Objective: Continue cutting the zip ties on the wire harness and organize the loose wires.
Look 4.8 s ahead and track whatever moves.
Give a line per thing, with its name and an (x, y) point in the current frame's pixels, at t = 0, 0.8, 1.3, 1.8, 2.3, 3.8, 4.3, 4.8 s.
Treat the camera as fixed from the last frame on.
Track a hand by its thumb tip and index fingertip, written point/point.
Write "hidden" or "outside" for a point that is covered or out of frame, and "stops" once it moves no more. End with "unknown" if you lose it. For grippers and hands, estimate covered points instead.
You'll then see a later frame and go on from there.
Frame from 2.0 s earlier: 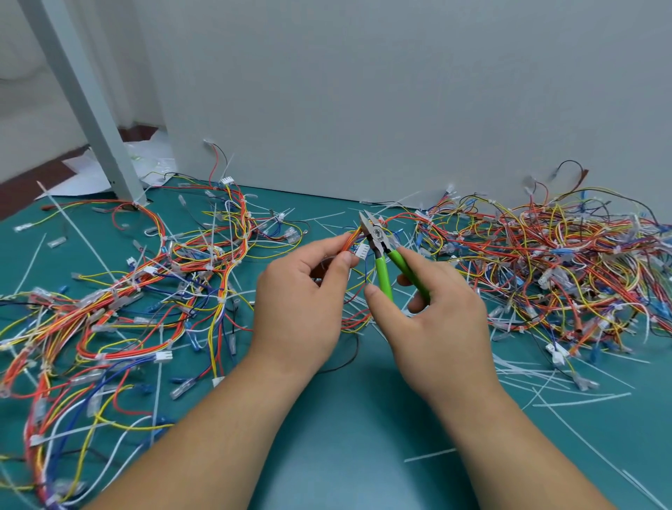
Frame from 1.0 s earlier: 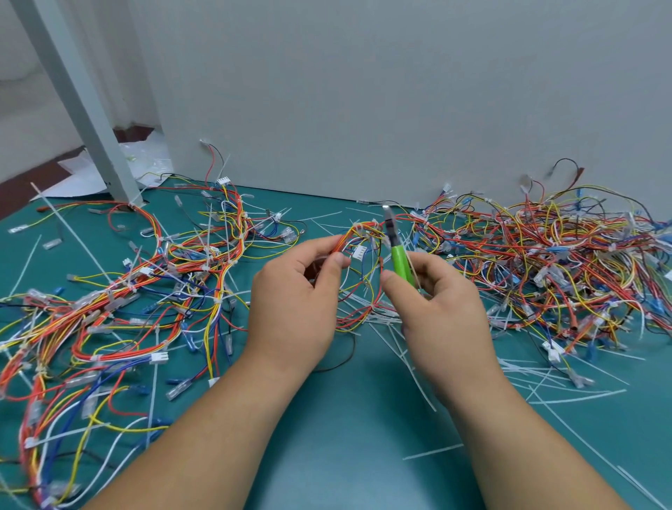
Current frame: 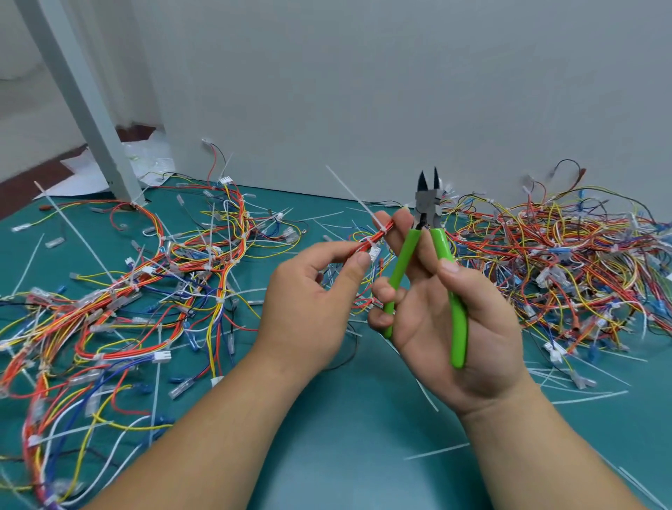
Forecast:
green-handled wire cutters: (428, 250) (391, 260) (386, 263) (387, 265) (387, 265) (462, 249) (451, 251) (397, 277)
red, orange and yellow wire harness: (368, 244) (347, 238) (347, 245) (347, 247) (348, 246) (382, 245) (365, 231) (349, 216)
left hand: (364, 255)/(371, 249) (333, 249)/(339, 230) (335, 253)/(343, 235) (337, 255)/(345, 238) (336, 254)/(344, 237) (371, 267)/(366, 278) (354, 251)/(353, 276) (354, 240)/(365, 258)
right hand: (433, 267)/(390, 218) (380, 300)/(401, 243) (381, 300)/(390, 249) (385, 296)/(390, 250) (381, 294)/(389, 249) (461, 247)/(429, 205) (446, 252)/(426, 201) (383, 298)/(357, 242)

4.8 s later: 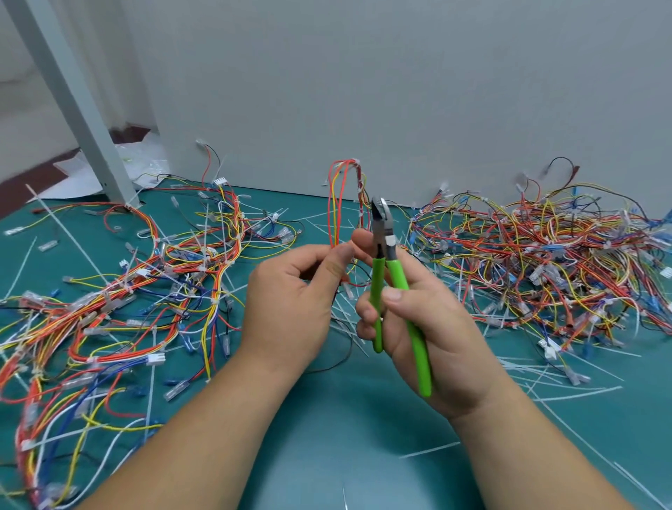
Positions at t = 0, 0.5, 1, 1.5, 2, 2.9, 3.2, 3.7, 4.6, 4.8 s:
green-handled wire cutters: (391, 277) (425, 260) (413, 263) (389, 279) (361, 301) (402, 273) (362, 297) (362, 286) (366, 282) (367, 283)
red, orange and yellow wire harness: (342, 216) (364, 220) (354, 216) (325, 211) (354, 216) (345, 215) (321, 211) (327, 214) (339, 214) (340, 215)
left hand: (347, 240)/(359, 257) (379, 272)/(393, 247) (358, 256)/(370, 251) (331, 235)/(328, 240) (354, 296)/(371, 270) (335, 244)/(343, 247) (310, 235)/(312, 234) (320, 240)/(317, 240) (334, 244)/(331, 246) (337, 246)/(333, 245)
right hand: (377, 298)/(350, 241) (406, 262)/(386, 230) (400, 268)/(373, 230) (367, 289)/(362, 247) (357, 341)/(339, 287) (384, 270)/(376, 228) (343, 314)/(331, 259) (342, 295)/(346, 295) (346, 294)/(350, 291) (343, 293)/(352, 295)

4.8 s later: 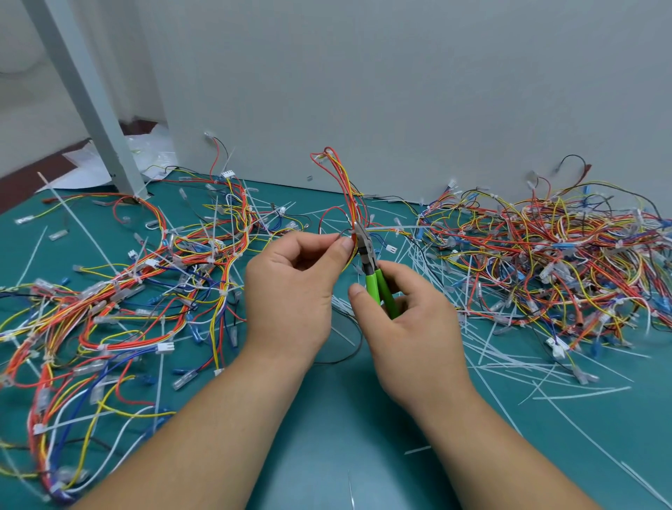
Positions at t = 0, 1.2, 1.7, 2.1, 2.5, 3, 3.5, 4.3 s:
green-handled wire cutters: (376, 277) (374, 279) (381, 275) (370, 294) (373, 289) (374, 287) (374, 288) (396, 277)
red, orange and yellow wire harness: (351, 208) (347, 206) (343, 210) (340, 211) (350, 208) (359, 210) (363, 210) (373, 209)
left hand: (346, 239)/(343, 239) (343, 233)/(341, 230) (335, 235)/(333, 235) (332, 234)/(329, 238) (344, 239)/(341, 241) (355, 246)/(351, 244) (358, 249)/(355, 249) (348, 256)/(366, 235)
right hand: (352, 286)/(360, 288) (355, 286)/(356, 287) (362, 282)/(363, 281) (350, 291)/(334, 287) (352, 287)/(349, 287) (354, 285)/(352, 284) (356, 280)/(346, 285) (376, 270)/(362, 250)

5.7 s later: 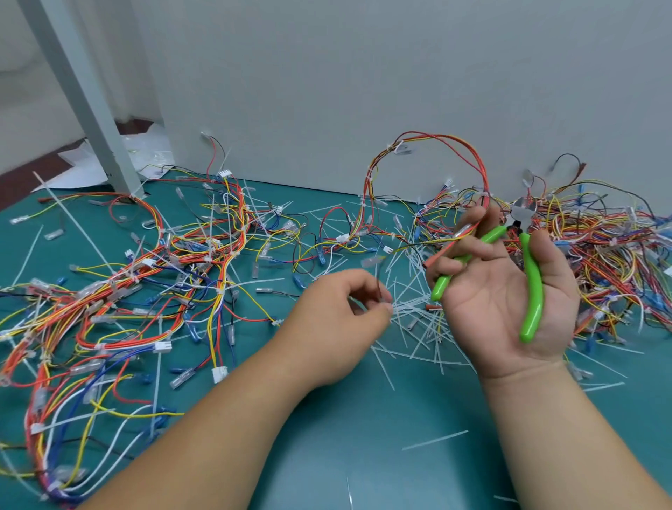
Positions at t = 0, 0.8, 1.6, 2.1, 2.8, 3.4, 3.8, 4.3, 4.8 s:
green-handled wire cutters: (508, 252) (504, 255) (429, 272) (477, 255) (435, 271) (443, 266) (446, 271) (478, 265) (489, 266)
red, orange and yellow wire harness: (420, 174) (419, 168) (322, 214) (419, 252) (385, 273) (393, 279) (423, 304) (463, 303) (485, 305)
left hand: (386, 308)/(392, 307) (274, 207)/(323, 225) (327, 229)/(349, 226) (405, 305)/(437, 290) (353, 226)/(375, 245) (387, 281)/(401, 264) (401, 322)/(422, 313) (343, 240)/(355, 262) (309, 231)/(281, 219)
right hand: (517, 228)/(478, 214) (512, 237)/(474, 212) (414, 271)/(380, 249) (478, 238)/(414, 213) (422, 284)/(371, 243) (432, 273)/(395, 224) (433, 267)/(399, 231) (472, 265)/(432, 202) (478, 256)/(460, 206)

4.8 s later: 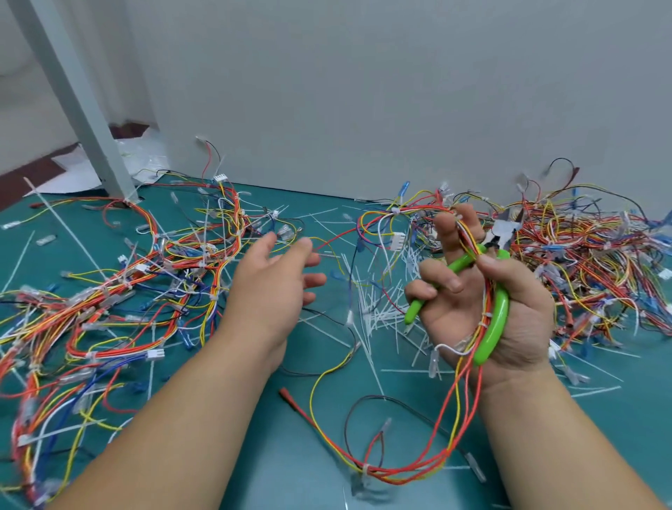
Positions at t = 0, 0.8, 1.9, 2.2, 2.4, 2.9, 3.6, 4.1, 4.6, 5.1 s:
green-handled wire cutters: (484, 271) (502, 273) (504, 273) (497, 273) (483, 277) (411, 293) (396, 307) (397, 304) (408, 303) (402, 303)
red, orange and yellow wire harness: (481, 310) (498, 310) (500, 311) (494, 311) (480, 312) (386, 327) (377, 343) (377, 350) (377, 345) (374, 345)
left hand: (304, 237)/(276, 224) (335, 233)/(323, 208) (326, 299)/(317, 286) (342, 280)/(319, 299) (309, 232)/(305, 255) (310, 236)/(286, 227) (339, 262)/(342, 257) (351, 266)/(319, 248) (365, 264)/(381, 276) (333, 245)/(343, 249)
right hand: (473, 262)/(455, 211) (493, 258)/(483, 208) (500, 258)/(493, 208) (491, 260)/(481, 209) (474, 265)/(459, 215) (380, 292)/(367, 246) (373, 323)/(354, 272) (373, 318)/(355, 256) (374, 314)/(371, 233) (370, 297)/(365, 278)

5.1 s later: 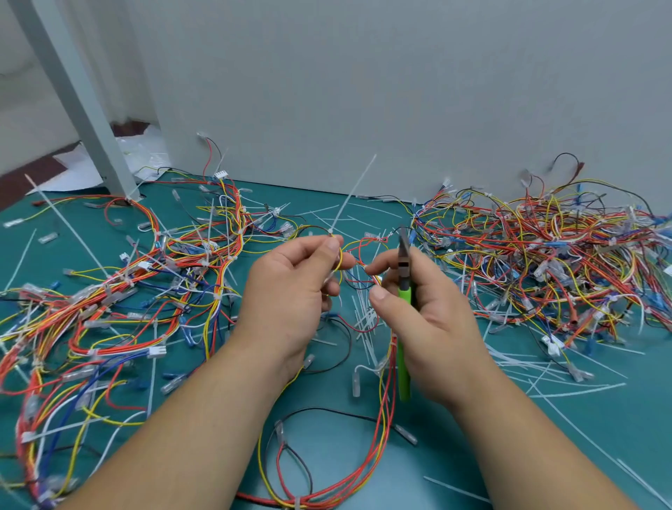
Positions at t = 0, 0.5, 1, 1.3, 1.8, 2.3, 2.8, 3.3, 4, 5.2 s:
green-handled wire cutters: (404, 300) (375, 277) stops
red, orange and yellow wire harness: (376, 342) (377, 375) (379, 390) stops
left hand: (334, 241)/(345, 245) (332, 245)/(334, 236) (337, 249)/(341, 238) (342, 250)/(354, 239) (336, 253)/(344, 237) (328, 248)/(332, 232) (341, 254)/(351, 239) (327, 249)/(329, 234) (344, 253)/(359, 235) (344, 253)/(356, 239)
right hand: (372, 293)/(367, 275) (353, 310)/(361, 256) (352, 309)/(357, 249) (357, 306)/(359, 250) (368, 306)/(354, 258) (358, 310)/(357, 258) (358, 306)/(356, 254) (360, 302)/(359, 254) (355, 303)/(358, 254) (354, 296)/(352, 260)

